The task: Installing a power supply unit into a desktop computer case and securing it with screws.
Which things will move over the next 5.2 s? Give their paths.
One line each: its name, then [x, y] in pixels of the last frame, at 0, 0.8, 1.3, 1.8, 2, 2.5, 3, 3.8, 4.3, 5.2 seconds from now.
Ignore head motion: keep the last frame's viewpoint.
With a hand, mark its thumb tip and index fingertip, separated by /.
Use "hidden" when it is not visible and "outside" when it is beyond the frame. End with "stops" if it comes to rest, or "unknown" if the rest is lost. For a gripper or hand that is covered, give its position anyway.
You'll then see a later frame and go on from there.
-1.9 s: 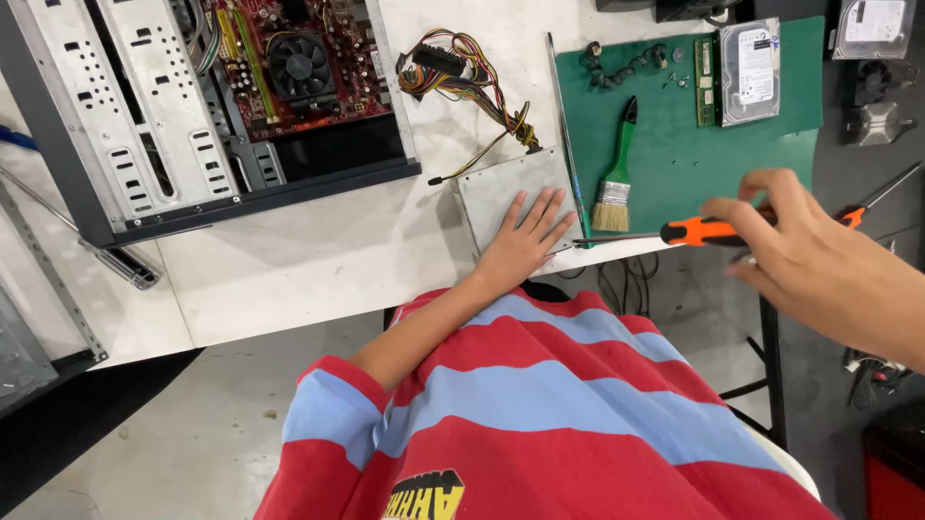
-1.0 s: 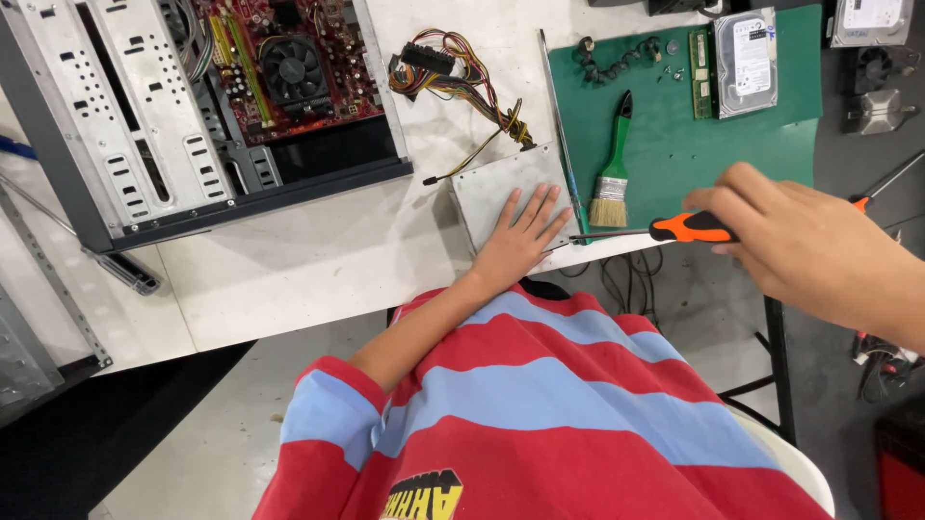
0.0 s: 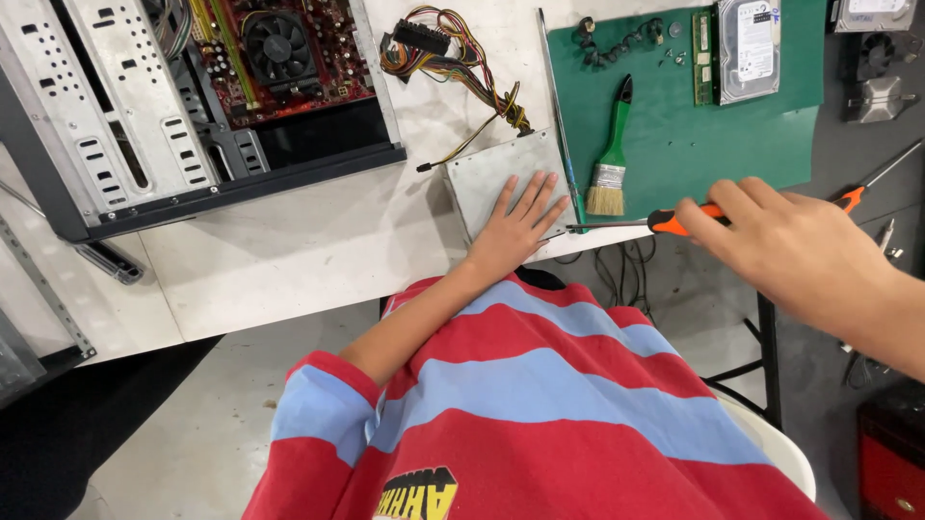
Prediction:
gray metal power supply with cables: [507, 189] [510, 189] [508, 188] [508, 189] [507, 190] [508, 190] [514, 193] [517, 222] [515, 222] [513, 211]
long orange and black screwdriver: [666, 221] [673, 226] [659, 237] [669, 230] [666, 226] [668, 236] [670, 244] [691, 229] [680, 239] [785, 255]
left hand: [546, 236]/[570, 197] [548, 236]/[571, 196] [517, 224]/[571, 195] [521, 216]/[571, 195] [521, 217]/[571, 196] [550, 253]/[571, 196] [541, 170]/[530, 134] [529, 193]/[481, 170] [550, 219]/[524, 190] [572, 234]/[579, 235]
right hand: [782, 221]/[707, 214] [756, 243]/[694, 202] [681, 248]/[705, 222] [688, 243]/[731, 213] [734, 253]/[693, 203] [701, 253]/[755, 220] [693, 284]/[699, 217] [714, 248]/[769, 194] [691, 238]/[747, 218] [870, 256]/[871, 265]

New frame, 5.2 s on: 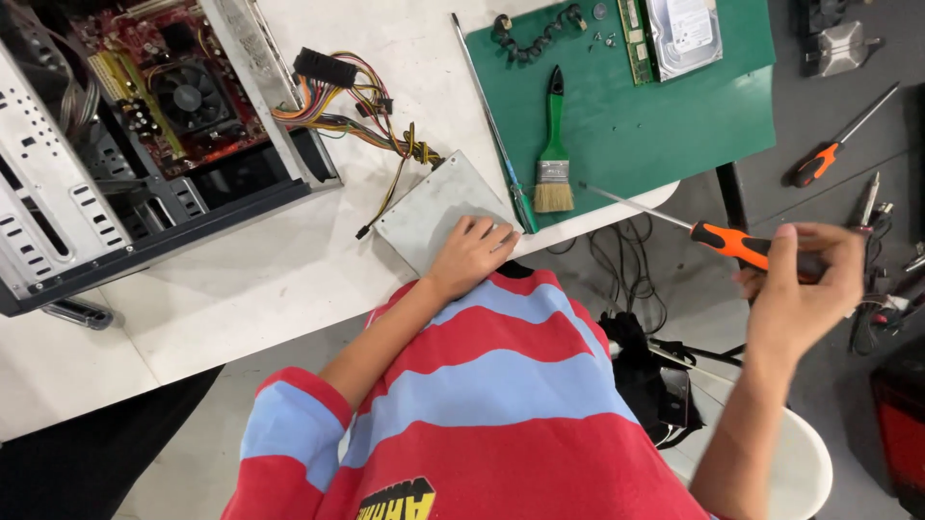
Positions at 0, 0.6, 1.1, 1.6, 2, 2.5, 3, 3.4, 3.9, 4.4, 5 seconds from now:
long orange and black screwdriver: [708, 235] [637, 238] [641, 226] [622, 261] [568, 275] [570, 283] [584, 284] [598, 286] [591, 291] [582, 315] [568, 312]
small screw: hidden hidden hidden hidden hidden [450, 166] [439, 192] [444, 198] [444, 221] [452, 268] [453, 281]
left hand: [505, 236]/[513, 236] [514, 228]/[512, 226] [517, 223]/[513, 223] [466, 165]/[476, 163] [462, 159]/[466, 146] [443, 166]/[447, 152] [440, 191]/[442, 186] [443, 200]/[448, 195] [451, 240]/[448, 213] [426, 278]/[445, 268] [443, 265]/[448, 266]
right hand: [790, 228]/[792, 238] [632, 248]/[645, 238] [637, 234]/[645, 218] [626, 285]/[627, 252] [573, 301]/[570, 264] [584, 298]/[572, 275] [598, 285]/[594, 288] [613, 291]/[619, 283] [607, 289]/[605, 284] [599, 320]/[589, 309] [586, 311]/[573, 307]

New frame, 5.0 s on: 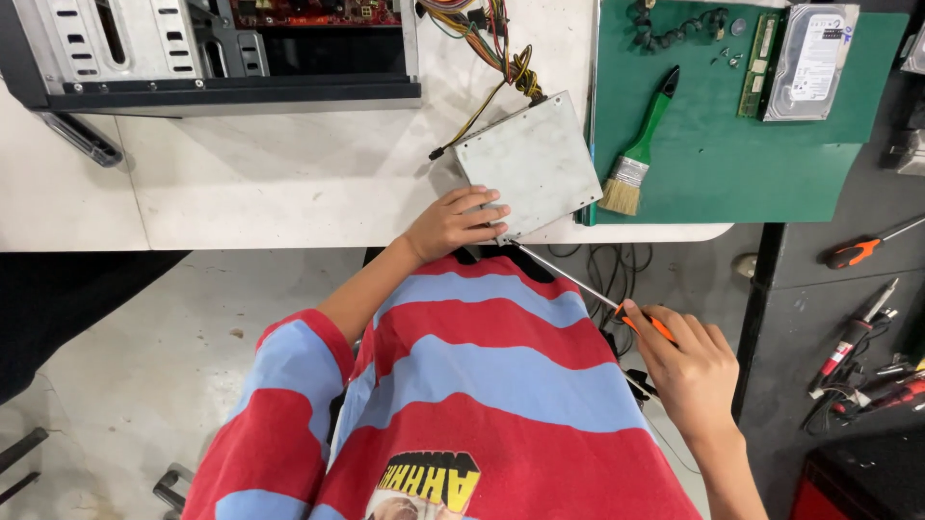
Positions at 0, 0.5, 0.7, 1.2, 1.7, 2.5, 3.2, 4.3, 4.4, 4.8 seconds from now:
long orange and black screwdriver: [623, 311] [602, 304] [578, 288] [573, 279] [562, 291] [579, 277] [573, 281] [575, 274] [579, 274] [562, 275]
right hand: [641, 315]/[632, 307] [626, 301]/[631, 315] [635, 303]/[602, 279] [583, 317]/[608, 251] [617, 349]/[579, 277] [605, 338]/[597, 237] [582, 305]/[625, 251] [701, 317]/[594, 263] [594, 284]/[627, 244] [659, 319]/[571, 262]

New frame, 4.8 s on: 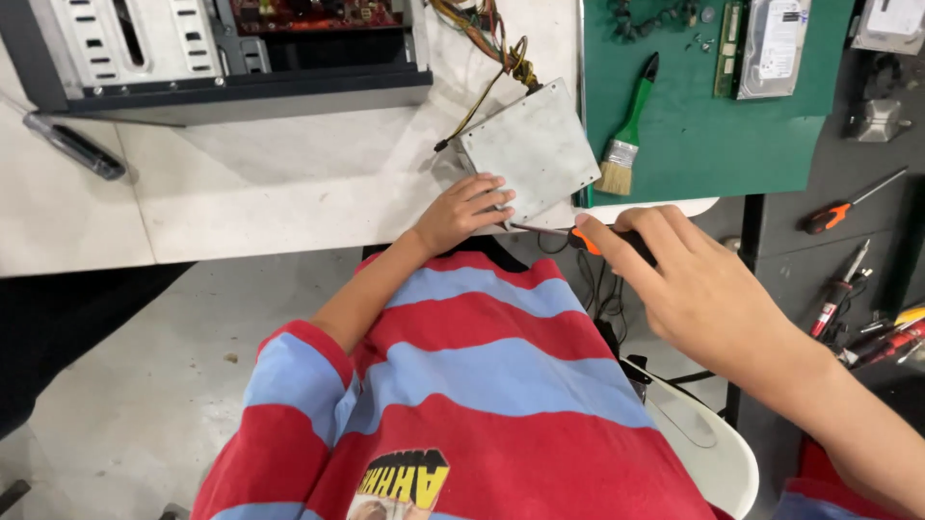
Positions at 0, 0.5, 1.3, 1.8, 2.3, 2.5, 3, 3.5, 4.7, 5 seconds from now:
long orange and black screwdriver: [582, 237] [575, 237] [601, 237] [573, 253] [574, 248] [588, 241] [581, 259] [589, 252] [555, 250] [560, 245]
left hand: [502, 211]/[513, 210] [499, 213]/[510, 210] [495, 212]/[508, 213] [495, 213]/[510, 210] [496, 210]/[508, 211] [496, 210]/[508, 211] [495, 208]/[508, 212] [497, 208]/[507, 212] [483, 224]/[552, 171] [488, 220]/[551, 173]
right hand: [676, 268]/[591, 221] [673, 284]/[576, 232] [699, 283]/[615, 208] [634, 278]/[580, 262] [637, 276]/[590, 245] [593, 263]/[660, 212] [605, 304]/[597, 247] [625, 289]/[614, 232] [567, 275]/[554, 275] [581, 238]/[569, 229]

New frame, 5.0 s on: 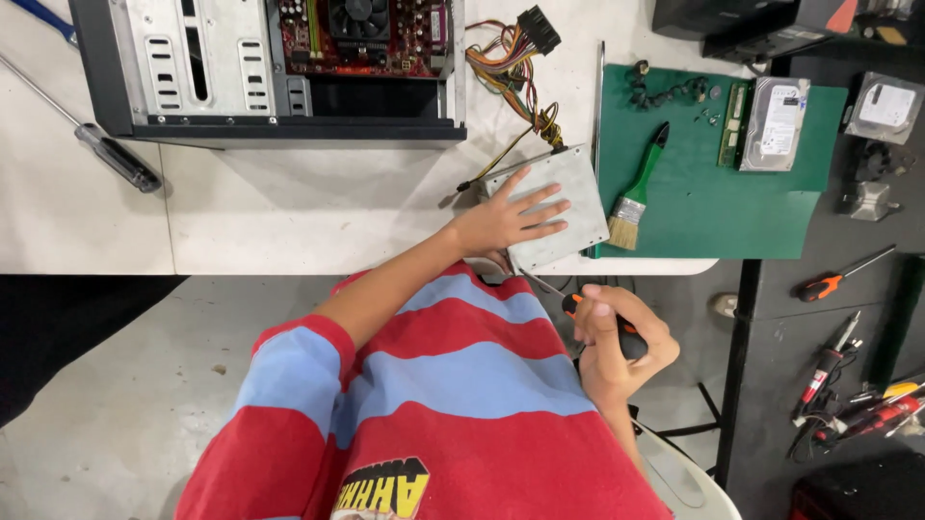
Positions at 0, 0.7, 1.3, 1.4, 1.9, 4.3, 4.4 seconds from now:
long orange and black screwdriver: [577, 305] [698, 236] hidden hidden hidden hidden hidden
left hand: [499, 263]/[564, 226] [497, 212]/[489, 179] [490, 186]/[490, 185] [490, 186]/[489, 184] [494, 185]/[492, 182] [484, 184]/[482, 169] [483, 178]/[477, 168]
right hand: [597, 301]/[586, 291] [736, 235]/[690, 236] [699, 193]/[691, 209] [701, 189]/[694, 207] [699, 187]/[708, 193] unknown

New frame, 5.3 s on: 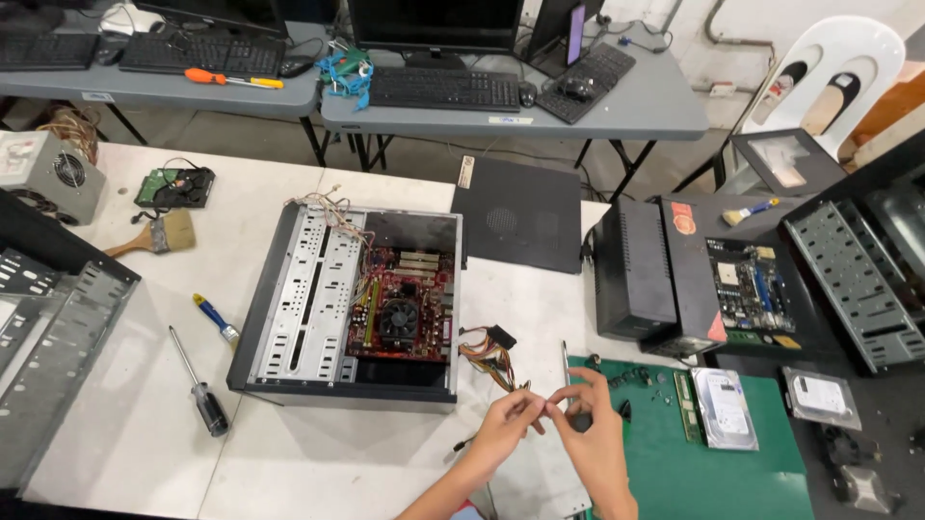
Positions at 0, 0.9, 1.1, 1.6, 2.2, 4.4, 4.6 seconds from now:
long orange and black screwdriver: [575, 410] [610, 442] [634, 455] [641, 483] [645, 486] outside [625, 482]
small screw: [545, 403] hidden hidden [489, 384] [477, 398] [513, 449] [505, 421]
left hand: [542, 400]/[547, 411] [523, 393]/[521, 391] [498, 389]/[496, 385] [483, 388]/[481, 383] [479, 401]/[473, 396] [511, 475]/[503, 399] [473, 441]/[479, 418]
right hand: [548, 400]/[567, 370] [672, 474]/[654, 459] outside/[752, 516] outside outside outside outside

